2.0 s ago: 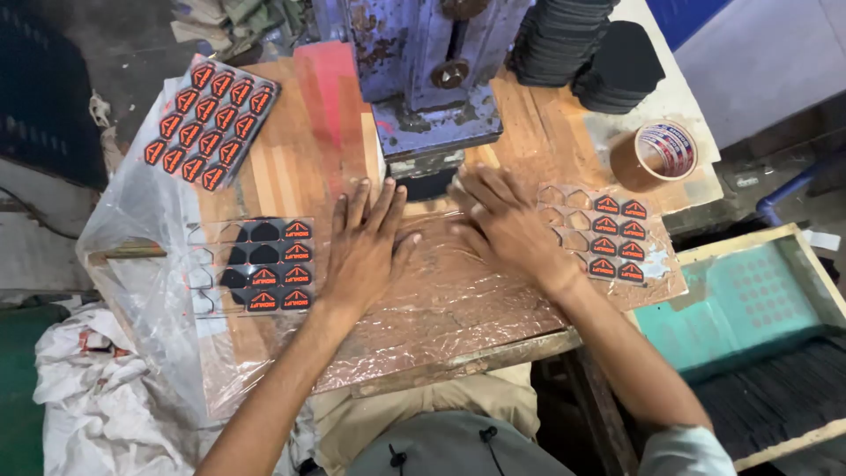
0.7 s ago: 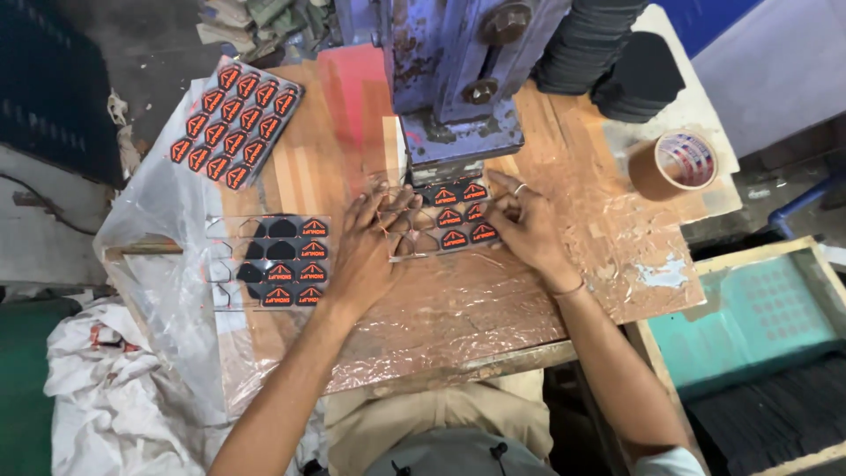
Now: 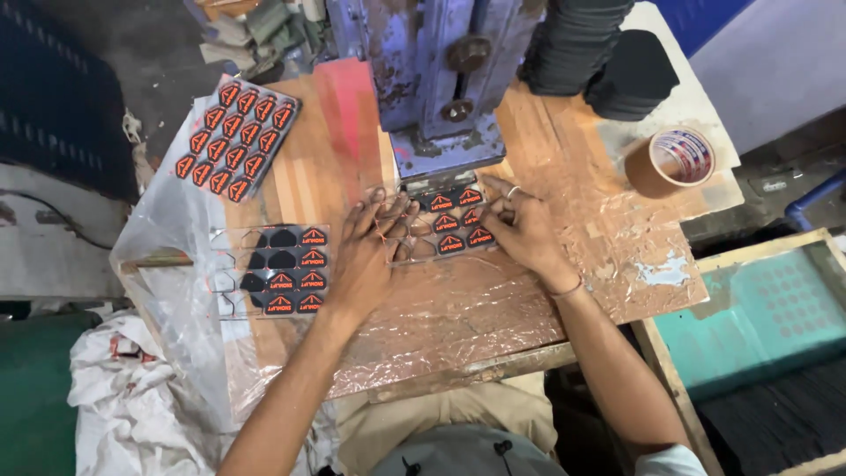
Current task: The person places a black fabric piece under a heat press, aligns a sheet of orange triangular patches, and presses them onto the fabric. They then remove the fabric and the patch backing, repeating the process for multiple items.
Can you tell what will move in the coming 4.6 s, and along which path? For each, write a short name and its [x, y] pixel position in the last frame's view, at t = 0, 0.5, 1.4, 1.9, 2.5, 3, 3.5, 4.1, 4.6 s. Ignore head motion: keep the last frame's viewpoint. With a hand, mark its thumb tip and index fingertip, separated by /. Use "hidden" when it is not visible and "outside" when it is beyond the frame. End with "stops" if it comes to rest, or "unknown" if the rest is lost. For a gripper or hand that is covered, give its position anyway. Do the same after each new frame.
clear sheet of orange patches: [271, 271] [201, 318] [389, 366] [554, 238] [597, 244] [584, 240] stops
clear sheet of orange patches: [438, 219] [433, 218] [433, 218] [433, 218] [445, 220] [424, 226] [334, 293] [284, 295] [284, 295]
black fabric piece: [275, 266] [188, 310] [402, 270] [239, 286] hidden hidden hidden hidden hidden
black fabric piece: [439, 200] [439, 200] [439, 200] [439, 200] [444, 186] [417, 182] [318, 238] [290, 242] [290, 242]
black fabric piece: hidden hidden hidden hidden hidden [618, 72] [537, 120] [425, 187] [432, 191]
left hand: [406, 246]/[414, 203] [218, 329]/[192, 317] [403, 241]/[411, 256] [279, 296]/[266, 269] [444, 196]/[426, 147] [421, 202]/[401, 146] [325, 275]/[308, 230] [421, 237]/[399, 184] [427, 246]/[411, 199]
right hand: [483, 215]/[486, 177] [524, 279]/[526, 252] [461, 400]/[453, 393] [603, 244]/[606, 234] [650, 244]/[661, 230] [632, 112]/[639, 78] unknown

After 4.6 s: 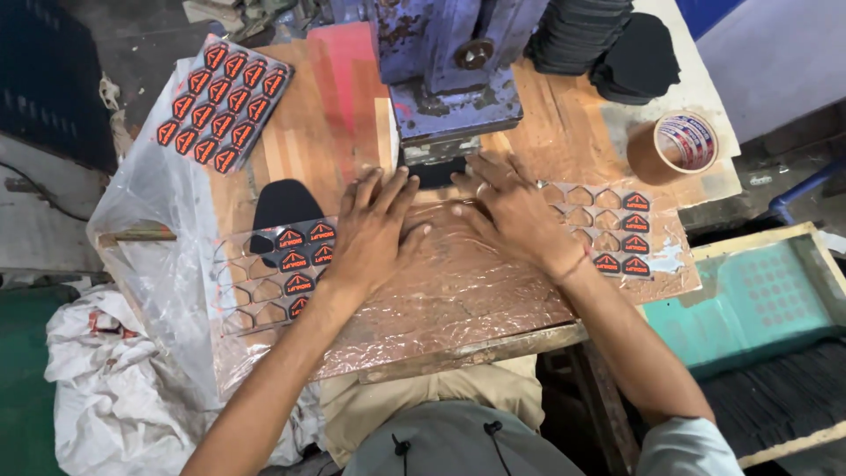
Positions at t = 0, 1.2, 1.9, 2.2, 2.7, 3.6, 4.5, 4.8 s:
clear sheet of orange patches: [595, 230] [395, 130] [391, 135] stops
clear sheet of orange patches: [282, 275] [282, 275] [282, 275] [282, 275] [215, 313] [443, 305] [589, 235] [597, 235]
black fabric piece: [288, 221] [288, 221] [288, 221] [288, 221] [169, 259] [401, 218] hidden hidden
left hand: [427, 230]/[412, 180] [419, 226]/[408, 178] [427, 230]/[409, 174] [427, 233]/[409, 178] [212, 285]/[189, 275] [400, 225]/[394, 207] [418, 173]/[370, 114] [442, 168]/[386, 92]
right hand: [459, 215]/[458, 182] [480, 145]/[476, 147] [482, 156]/[477, 156] [483, 156]/[476, 152] [536, 250]/[532, 227] [509, 287]/[501, 287] [645, 210]/[652, 196] [655, 112]/[682, 70]

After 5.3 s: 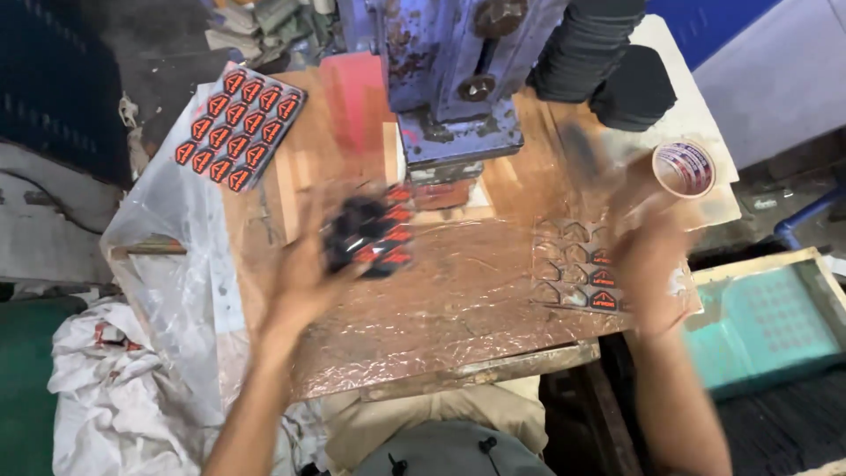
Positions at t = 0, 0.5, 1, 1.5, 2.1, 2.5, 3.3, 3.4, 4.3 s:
clear sheet of orange patches: [357, 234] [287, 253] [287, 253] [287, 253] [287, 253] [287, 253] [287, 253] [287, 253] [413, 261]
clear sheet of orange patches: [586, 267] [586, 267] [586, 267] [666, 289] [437, 220] [435, 194] [445, 195] stops
black fabric piece: [360, 235] [288, 271] [288, 271] [288, 271] [288, 271] [288, 271] [288, 271] [288, 271] [435, 271]
black fabric piece: [582, 152] [444, 191] [449, 193] stops
left hand: [367, 263]/[320, 182] [427, 232]/[407, 176] [438, 243]/[425, 198] [436, 247]/[424, 201] [431, 253]/[425, 201] [423, 242]/[422, 201] [426, 243]/[426, 201] [414, 251]/[408, 205] [328, 265]/[314, 235]
right hand: [617, 212]/[621, 204] [454, 247]/[462, 191] [463, 238]/[468, 199] [714, 290]/[716, 283] [494, 223]/[492, 189] [491, 206]/[493, 174] [494, 209]/[496, 176] [500, 219]/[501, 183] [473, 262]/[466, 250]

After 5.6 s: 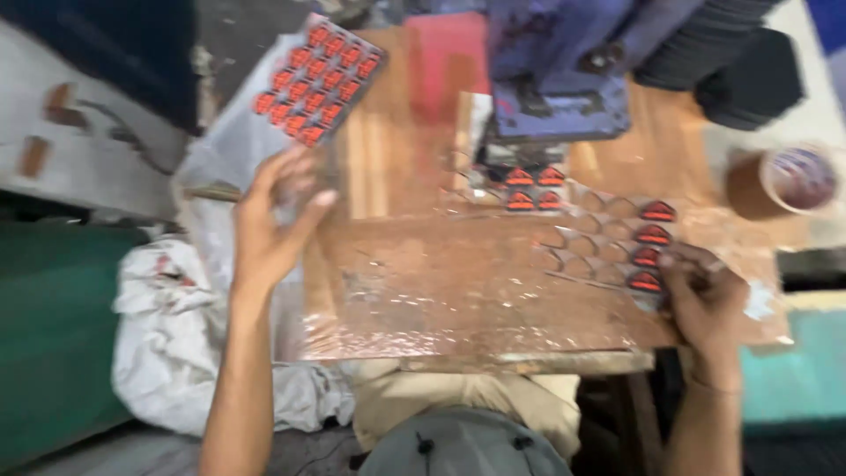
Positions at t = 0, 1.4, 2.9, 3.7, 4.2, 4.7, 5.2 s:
clear sheet of orange patches: [608, 242] [691, 279] [677, 280] [468, 218] [469, 206] [474, 205] [481, 201]
clear sheet of orange patches: [505, 175] [339, 245] [327, 246] [327, 246] [327, 246] [327, 246] [314, 249]
black fabric piece: [522, 169] [333, 211] [328, 211] [328, 211] [328, 211] [328, 211] [308, 213]
black fabric piece: hidden [532, 253] [517, 182] stops
left hand: [334, 205]/[303, 159] [342, 242]/[298, 181] [483, 238]/[480, 186] [467, 240]/[478, 190] [465, 232]/[480, 187] [468, 234]/[483, 190] [321, 234]/[274, 192]
right hand: [668, 266]/[668, 255] [560, 322]/[557, 279] [664, 276]/[715, 251] [529, 221]/[528, 187] [526, 214]/[525, 185] [525, 214]/[526, 185] [575, 282]/[570, 262]

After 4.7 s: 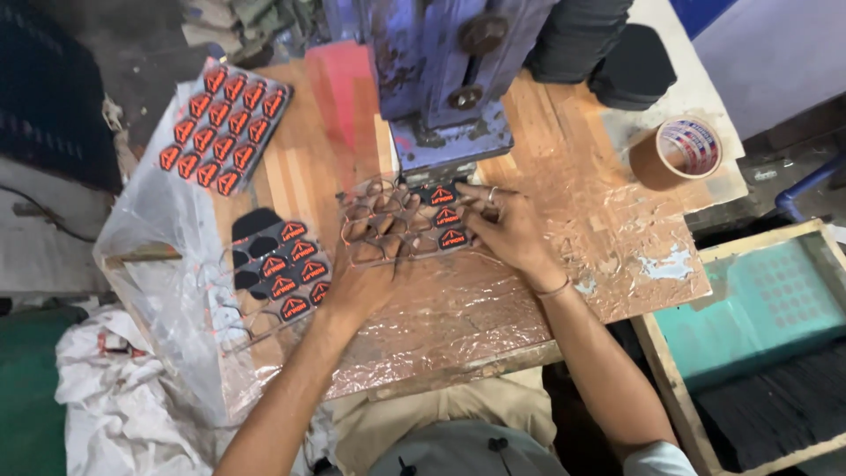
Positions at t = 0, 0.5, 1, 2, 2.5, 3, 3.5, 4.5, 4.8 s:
clear sheet of orange patches: [403, 216] [406, 213] [406, 213] [406, 213] [406, 213] [418, 227] [283, 297] [268, 284] [268, 284]
clear sheet of orange patches: [268, 284] [253, 287] [412, 292] [533, 250] [531, 252] [597, 255] stops
black fabric piece: [263, 249] [239, 251] [388, 260] [210, 283] hidden hidden hidden hidden hidden
black fabric piece: [438, 193] [438, 193] [438, 193] [438, 193] [438, 193] [438, 191] [282, 235] [273, 227] [273, 227]
black fabric piece: hidden hidden hidden hidden hidden hidden [638, 62] [456, 232] [434, 183]
left hand: [408, 243]/[414, 198] [259, 270]/[200, 236] [388, 283]/[349, 231] [260, 279]/[252, 257] [407, 184]/[365, 114] [431, 183]/[401, 124] [295, 265]/[241, 190] [393, 244]/[355, 191] [429, 228]/[411, 176]
right hand: [461, 212]/[457, 184] [518, 271]/[510, 252] [437, 283]/[428, 257] [589, 232]/[593, 226] [596, 233]/[596, 222] [654, 126]/[681, 85] [668, 92]/[667, 78] [464, 326]/[474, 260] [451, 242]/[455, 183]

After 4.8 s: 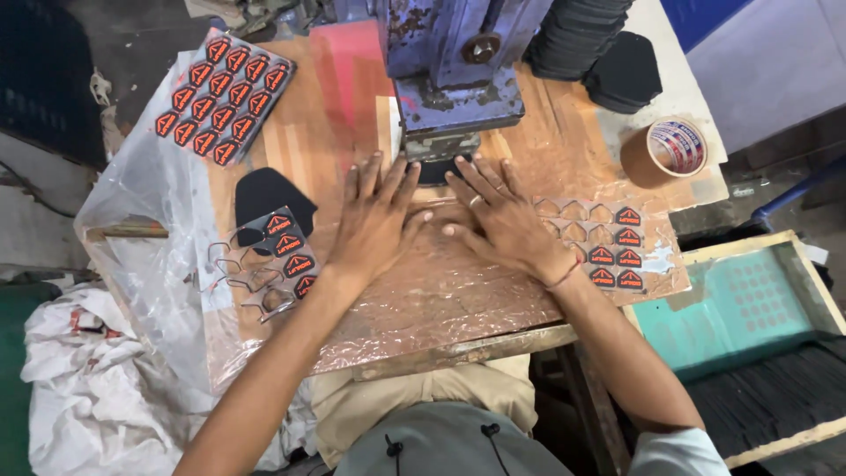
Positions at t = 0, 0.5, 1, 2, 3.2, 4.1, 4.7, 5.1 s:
clear sheet of orange patches: [264, 264] [264, 264] [264, 264] [264, 264] [264, 264] [310, 294] [338, 284] [359, 334]
clear sheet of orange patches: [588, 245] [588, 245] [644, 261] [420, 154] stops
black fabric piece: [272, 209] [272, 209] [272, 209] [272, 209] [272, 209] [304, 235] [339, 217] [362, 282]
left hand: [427, 217]/[412, 164] [428, 223]/[413, 174] [426, 226]/[413, 177] [411, 220]/[409, 176] [410, 216]/[409, 175] [301, 254]/[309, 261] [328, 220]/[335, 238] [363, 290]/[364, 287]
right hand: [449, 230]/[454, 173] [456, 220]/[459, 171] [671, 266]/[681, 265] [469, 170]/[478, 143] [466, 170]/[468, 173] [591, 318]/[583, 315] [566, 319]/[575, 315] [623, 344]/[632, 331]

